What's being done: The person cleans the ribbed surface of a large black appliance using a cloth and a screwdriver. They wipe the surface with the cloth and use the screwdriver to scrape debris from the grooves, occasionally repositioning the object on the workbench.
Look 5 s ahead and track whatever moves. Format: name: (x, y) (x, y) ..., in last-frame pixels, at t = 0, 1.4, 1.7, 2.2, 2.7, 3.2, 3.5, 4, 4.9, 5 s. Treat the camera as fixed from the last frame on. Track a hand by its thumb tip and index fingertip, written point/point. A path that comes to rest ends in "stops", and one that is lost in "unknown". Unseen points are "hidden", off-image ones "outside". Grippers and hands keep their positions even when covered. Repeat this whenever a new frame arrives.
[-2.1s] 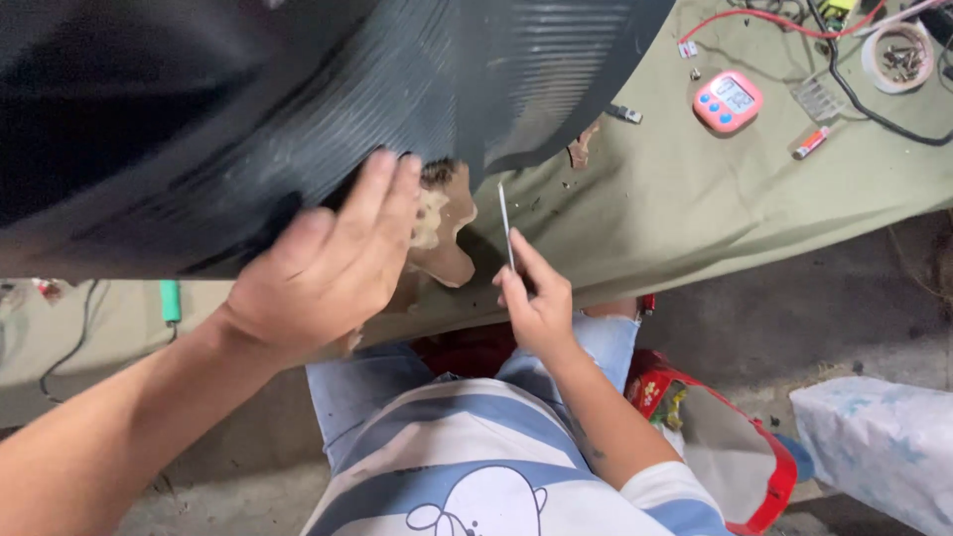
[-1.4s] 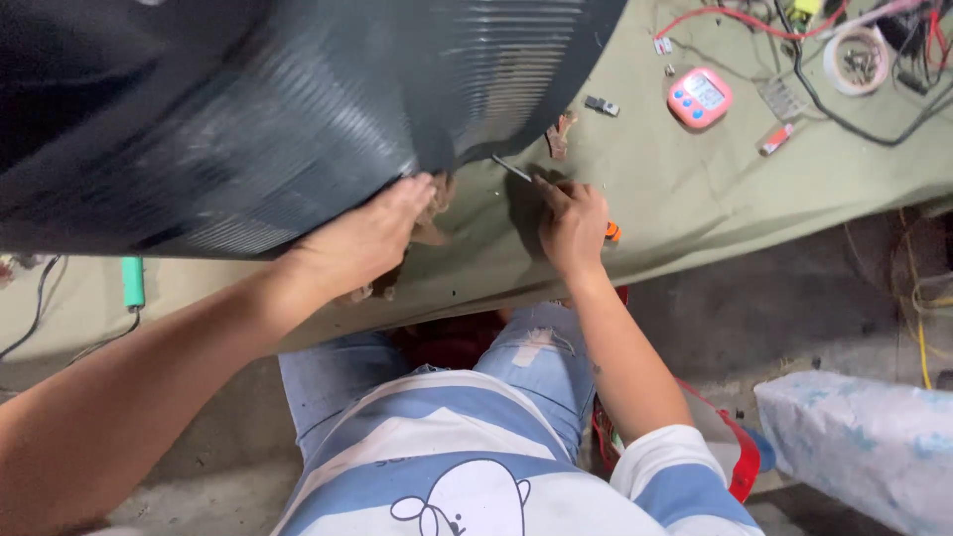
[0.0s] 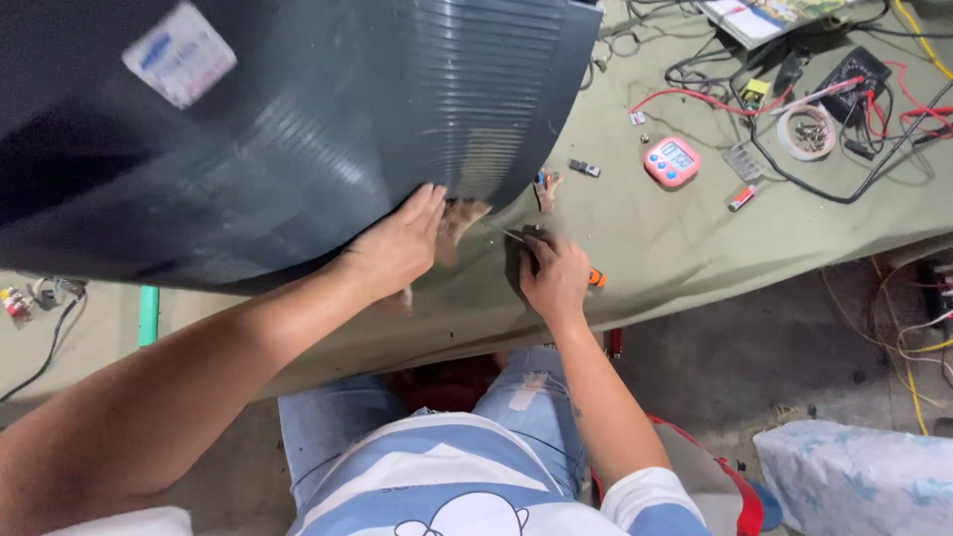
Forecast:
brown patterned cloth: (453, 228) (389, 253) (529, 91) (500, 177) (523, 93) (492, 188) (500, 209) (479, 250) outside (529, 2)
orange and black screwdriver: (548, 253) (536, 276) stops
left hand: (428, 244)/(435, 221) (404, 290)/(401, 278) (516, 149)/(528, 127) (499, 201)/(504, 194) (523, 139)/(533, 110) (488, 224)/(496, 209) (476, 251)/(491, 224) (465, 279)/(472, 236) outside (549, 96)/(560, 26)
right hand: (526, 251)/(527, 238) (445, 304)/(453, 267) (501, 261)/(514, 242) (515, 264)/(515, 249) (517, 266)/(516, 253) (514, 271)/(513, 258) (510, 269)/(515, 254) (469, 276)/(471, 267) (631, 11)/outside outside

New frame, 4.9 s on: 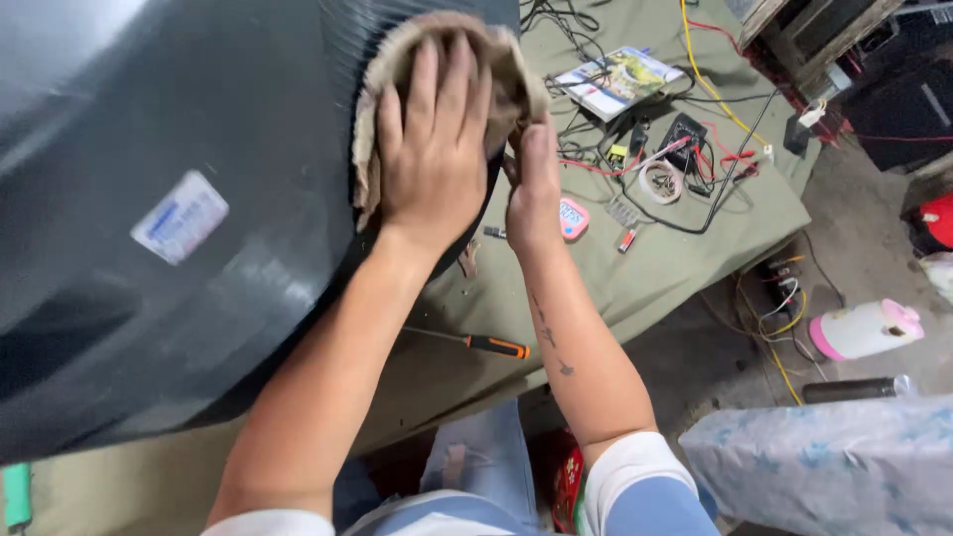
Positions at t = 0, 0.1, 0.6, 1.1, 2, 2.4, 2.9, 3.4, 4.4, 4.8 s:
brown patterned cloth: (447, 89) (448, 122) (369, 201) (370, 322) (365, 291) (353, 280) (365, 273) (390, 265) (437, 248) (429, 247)
orange and black screwdriver: (469, 341) (469, 341) (469, 341) (482, 343) (459, 365) (455, 366) (443, 351) (443, 325) (438, 345) (435, 346)
left hand: (484, 126)/(486, 78) (474, 193)/(476, 140) (442, 298)/(443, 273) (422, 304)/(409, 282) (418, 286)/(416, 254) (384, 286)/(381, 256) (414, 257)/(414, 231) (442, 284)/(444, 258) (425, 295)/(425, 253) (425, 297)/(416, 254)
right hand: (535, 133)/(529, 90) (520, 116)/(521, 83) (394, 158)/(376, 115) (421, 332)/(428, 306) (448, 357)/(446, 342) (448, 357)/(444, 333) (447, 345)/(444, 311) (446, 315)/(445, 280) stops

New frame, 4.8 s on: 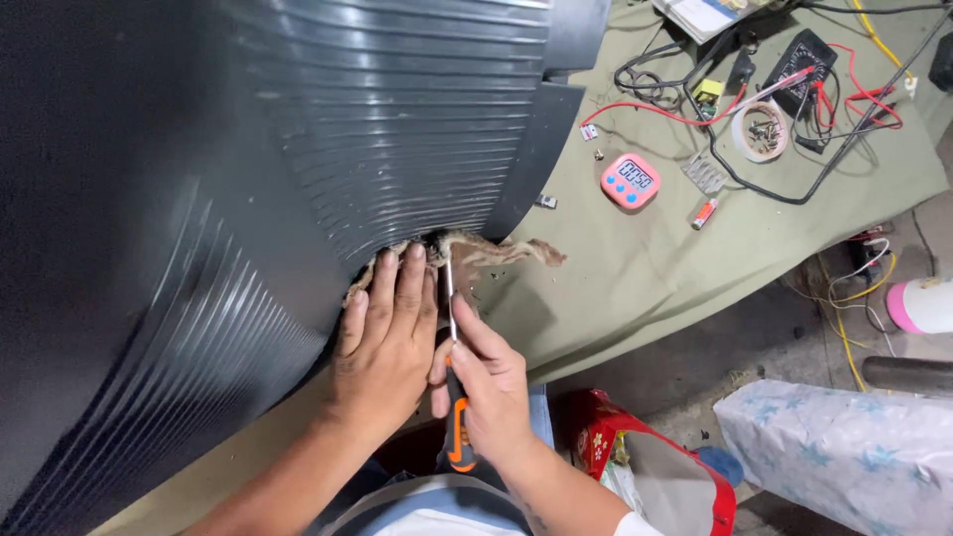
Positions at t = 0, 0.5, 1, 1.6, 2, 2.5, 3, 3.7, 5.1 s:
brown patterned cloth: (447, 256) (448, 267) (446, 269) (443, 266) (442, 258) (443, 270) (448, 273) (477, 228) (451, 291)
orange and black screwdriver: (453, 357) (457, 355) (461, 353) (438, 355) (458, 352) (431, 359) (472, 349) (569, 335) (529, 369)
left hand: (439, 322)/(428, 266) (450, 330)/(426, 271) (439, 323)/(420, 270) (442, 321)/(423, 269) (440, 320)/(426, 264) (427, 323)/(417, 273) (465, 323)/(424, 260) (468, 266)/(478, 219) (429, 328)/(444, 290)
right hand: (458, 350)/(464, 299) (458, 353)/(452, 305) (462, 346)/(463, 297) (442, 348)/(449, 298) (459, 344)/(468, 292) (433, 354)/(433, 301) (470, 341)/(474, 292) (575, 329)/(604, 291) (526, 365)/(542, 323)

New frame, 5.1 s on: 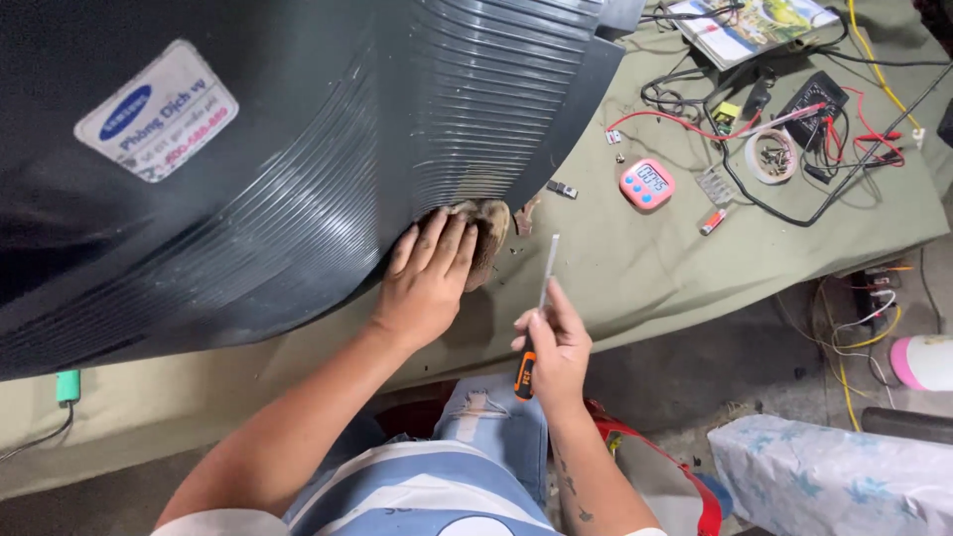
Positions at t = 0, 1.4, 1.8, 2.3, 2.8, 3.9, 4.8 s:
brown patterned cloth: (479, 231) (501, 321) (494, 341) (498, 226) (499, 206) (494, 207) (476, 212)
orange and black screwdriver: (538, 320) (544, 325) (599, 313) (499, 307) (488, 275) (471, 284) (470, 295)
left hand: (455, 262)/(474, 227) (508, 302)/(507, 255) (482, 291)/(490, 292) (465, 202)/(469, 209) (484, 229)/(488, 212) (455, 230)/(466, 198) (441, 235)/(450, 200)
right hand: (535, 317)/(554, 280) (522, 329)/(556, 272) (570, 304)/(604, 260) (500, 305)/(493, 262) (488, 270)/(480, 232) (468, 271)/(467, 226) (465, 273)/(460, 229)

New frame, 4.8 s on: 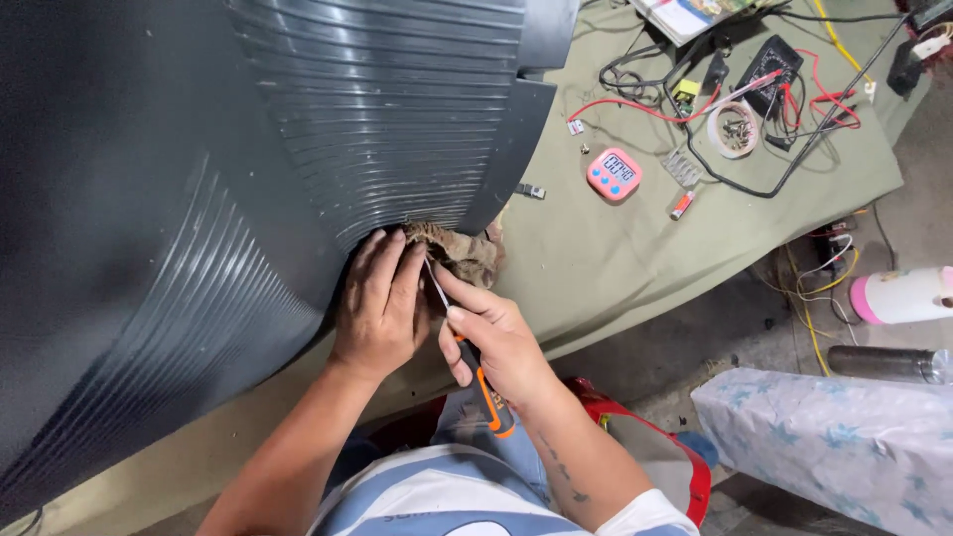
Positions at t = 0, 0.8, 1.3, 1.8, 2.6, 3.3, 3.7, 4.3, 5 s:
brown patterned cloth: (454, 253) (441, 256) (442, 254) (431, 255) (448, 258) (483, 270) (452, 287) (343, 299) (197, 415)
orange and black screwdriver: (457, 335) (484, 326) (464, 330) (463, 333) (467, 328) (482, 319) (477, 385) (527, 334) (538, 221)
large black ribbed TV casing: (246, 201) (246, 201) (246, 201) (246, 201) (246, 201) (246, 201) (246, 201) (246, 201) (243, 242)
left hand: (419, 282)/(425, 244) (419, 276)/(426, 250) (419, 276)/(425, 248) (442, 302)/(424, 263) (432, 292)/(420, 254) (444, 315)/(445, 254) (450, 302)/(447, 277) (295, 385)/(297, 333) (178, 451)/(167, 478)
right hand: (450, 312)/(438, 266) (478, 308)/(475, 264) (459, 310)/(454, 267) (456, 314)/(444, 272) (466, 308)/(458, 268) (477, 301)/(487, 264) (471, 388)/(453, 350) (520, 325)/(532, 283) (501, 198)/(491, 159)

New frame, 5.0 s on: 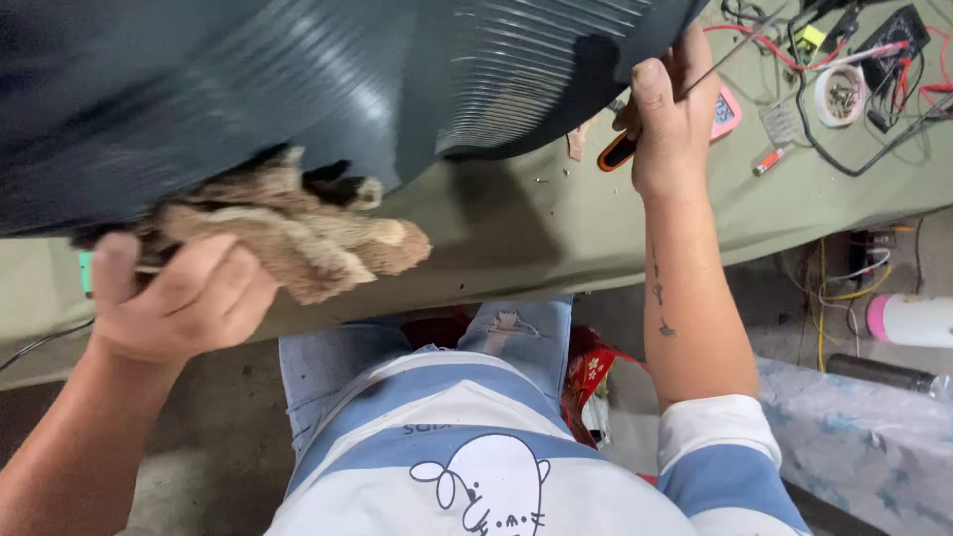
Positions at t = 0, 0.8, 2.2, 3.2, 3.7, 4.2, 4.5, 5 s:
brown patterned cloth: (283, 231) (432, 92) (502, 123) (487, 121) (488, 128) (490, 130) (481, 128) (488, 116)
orange and black screwdriver: (670, 104) (611, 197) (577, 213) (528, 193) (527, 189) (533, 183) (531, 170) (561, 166)
large black ribbed TV casing: (320, 89) (302, 95) (325, 38) stops
left hand: (263, 259)/(248, 283) (446, 166)/(462, 137) (522, 152)/(496, 138) (486, 146)/(474, 133) (481, 148)/(484, 130) (491, 152)/(483, 139) (475, 151)/(475, 144) (475, 153)/(483, 131)
right hand: (642, 69)/(638, 24) (578, 168)/(611, 99) (575, 233)/(558, 175) (528, 201)/(506, 153) (528, 196)/(513, 138) (538, 192)/(516, 138) (540, 181)/(502, 118) (545, 155)/(511, 163)

